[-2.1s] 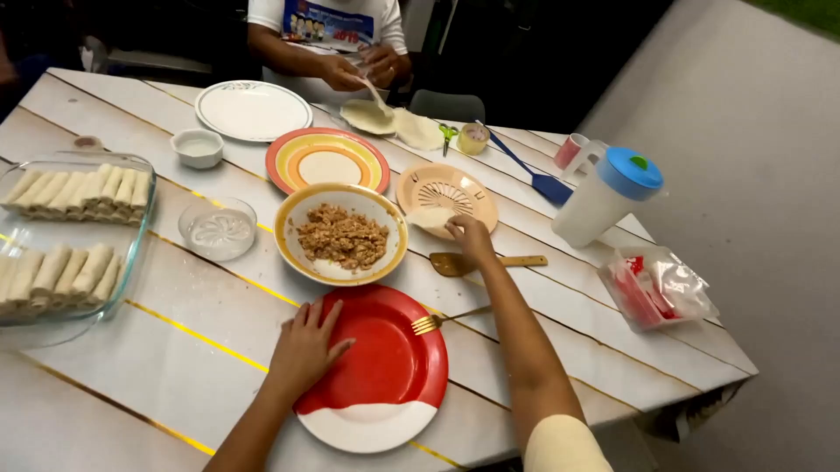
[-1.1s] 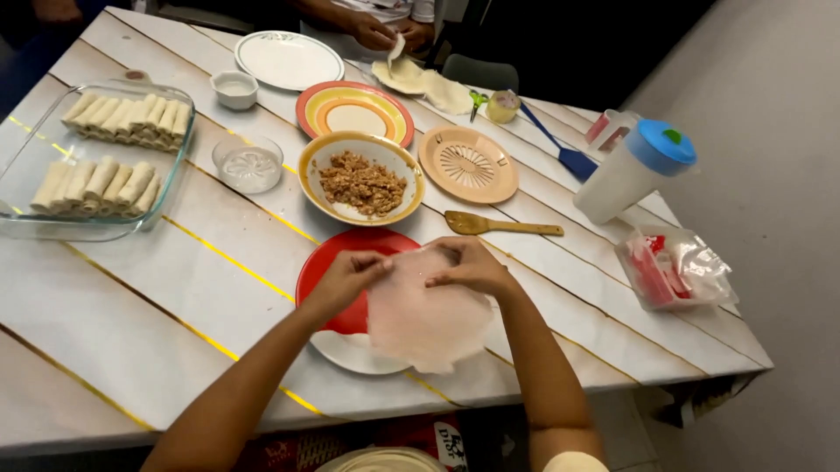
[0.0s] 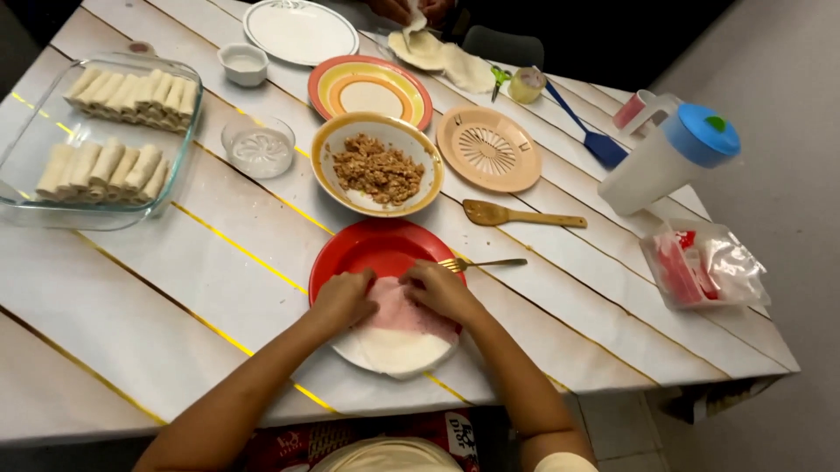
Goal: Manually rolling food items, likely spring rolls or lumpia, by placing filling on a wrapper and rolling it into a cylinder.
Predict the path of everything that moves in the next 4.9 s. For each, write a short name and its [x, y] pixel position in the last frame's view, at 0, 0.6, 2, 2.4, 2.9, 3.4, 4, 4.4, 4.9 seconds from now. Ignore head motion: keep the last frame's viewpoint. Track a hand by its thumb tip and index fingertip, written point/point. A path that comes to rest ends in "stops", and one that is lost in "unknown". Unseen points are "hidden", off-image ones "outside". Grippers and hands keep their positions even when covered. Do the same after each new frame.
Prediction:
thin round lumpia wrapper: [395, 328] [389, 299] stops
gold fork: [479, 264] [479, 264] [382, 142] [382, 152] [383, 149] [397, 156] [390, 161] [395, 166] [381, 165]
left hand: [371, 308]/[370, 284] [358, 272]/[365, 249] [350, 237]/[347, 214] stops
right hand: [409, 296]/[403, 285] [401, 273]/[398, 236] [413, 161]/[384, 152] [419, 186]/[394, 173] [407, 180]/[390, 169] [428, 176]/[412, 178] [408, 180]/[391, 184] [434, 186]/[420, 193] [417, 190]/[405, 189]

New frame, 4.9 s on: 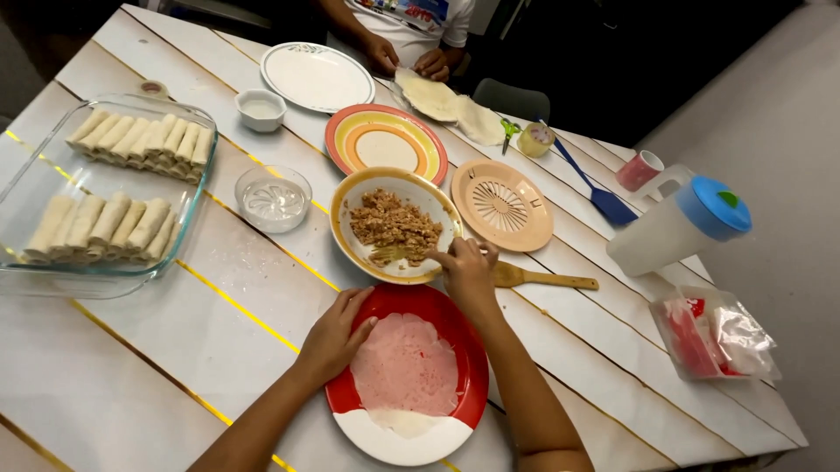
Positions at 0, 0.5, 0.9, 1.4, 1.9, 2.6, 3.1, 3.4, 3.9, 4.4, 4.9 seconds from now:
gold fork: [423, 254] [437, 244] [424, 253] [425, 256] [441, 250] [426, 272] [432, 274] [455, 283] [461, 396] [492, 388] [500, 350]
left hand: [374, 314]/[373, 288] [376, 314]/[374, 288] [376, 314]/[374, 288] [375, 314]/[375, 288] [375, 315]/[375, 289] [369, 302]/[369, 276] [384, 259]/[378, 257] [375, 268]/[373, 255] [392, 389]/[393, 373] [407, 413]/[407, 391] [396, 412]/[404, 391]
right hand: [441, 260]/[429, 258] [455, 253]/[440, 251] [445, 259]/[429, 258] [452, 259]/[435, 259] [460, 257]/[442, 256] [449, 280]/[432, 275] [452, 280]/[436, 277] [480, 289]/[466, 286] [498, 396]/[477, 392] [510, 394]/[493, 388] [520, 358]/[508, 346]

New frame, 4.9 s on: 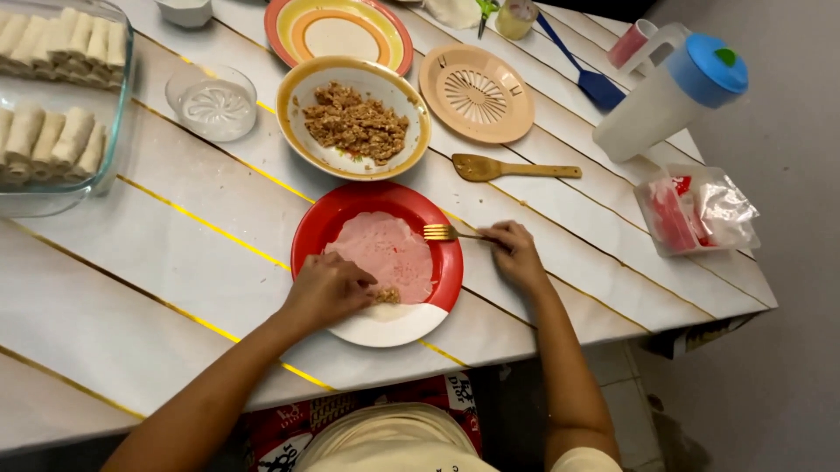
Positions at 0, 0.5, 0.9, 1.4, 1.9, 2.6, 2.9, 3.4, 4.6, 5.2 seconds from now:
right hand: [492, 243]/[479, 233] [399, 295]/[395, 290] [389, 297]/[383, 286] [388, 292]/[382, 275] [394, 294]/[388, 287] [384, 299]/[380, 291] [395, 295]/[389, 277] [382, 296]/[378, 290] [386, 301]/[380, 280] [392, 294]/[387, 277]

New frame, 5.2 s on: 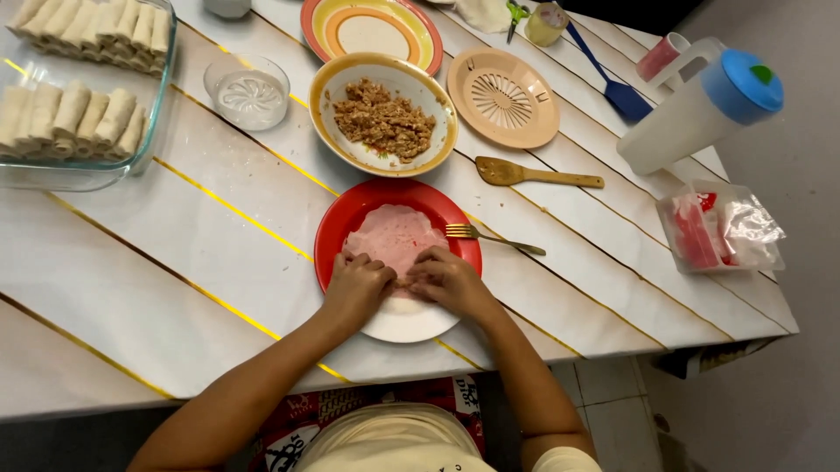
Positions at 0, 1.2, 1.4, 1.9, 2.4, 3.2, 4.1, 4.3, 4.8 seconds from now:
left hand: [390, 287]/[390, 283] [401, 290]/[397, 278] [378, 241]/[371, 232] [349, 223]/[341, 208] [350, 224]/[343, 212] [370, 261]/[375, 249] [379, 288]/[396, 272] [379, 287]/[382, 283] [366, 289]/[369, 281]
right hand: [412, 291]/[408, 274] [407, 287]/[405, 276] [402, 261]/[389, 251] [376, 264]/[364, 260] [379, 276]/[365, 266] [404, 264]/[403, 262] [389, 236]/[373, 237] [391, 237]/[380, 236] [379, 247]/[374, 240]

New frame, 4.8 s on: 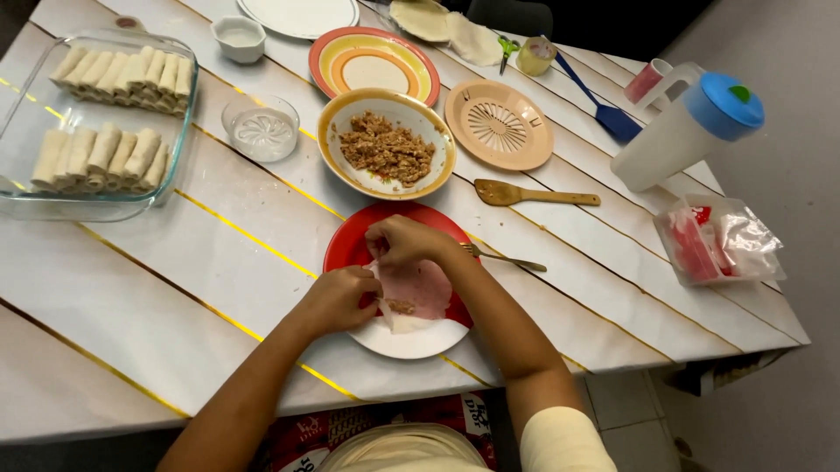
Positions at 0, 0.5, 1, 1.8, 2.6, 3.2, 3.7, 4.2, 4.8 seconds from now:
right hand: [386, 267]/[380, 260] [404, 246]/[390, 249] [411, 251]/[400, 253] [446, 280]/[445, 271] [415, 287]/[408, 260] [435, 277]/[426, 259] [399, 290]/[389, 265] [414, 270]/[398, 254] [410, 280]/[398, 268]

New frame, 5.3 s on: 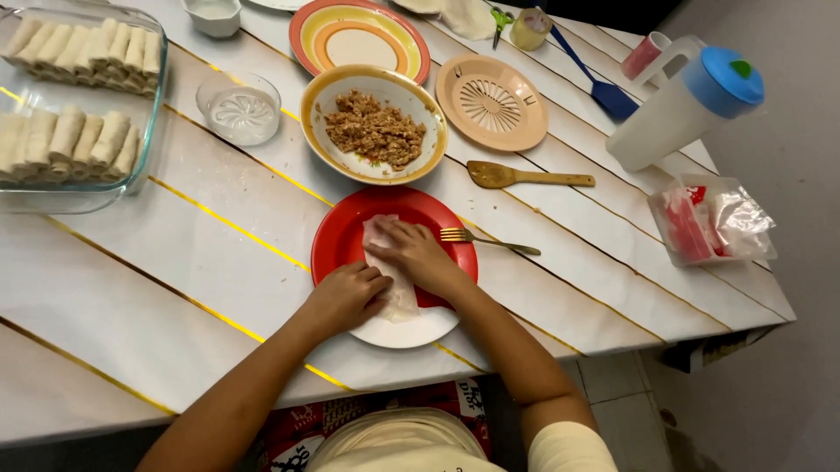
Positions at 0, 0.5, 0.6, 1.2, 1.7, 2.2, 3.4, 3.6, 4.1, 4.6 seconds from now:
right hand: [390, 260]/[362, 250] [421, 241]/[398, 243] [417, 252]/[395, 255] [416, 259]/[388, 257] [402, 261]/[377, 261] [382, 249]/[358, 239] [419, 288]/[405, 287] [422, 286]/[410, 288] [423, 308]/[416, 307] [403, 314]/[407, 297]

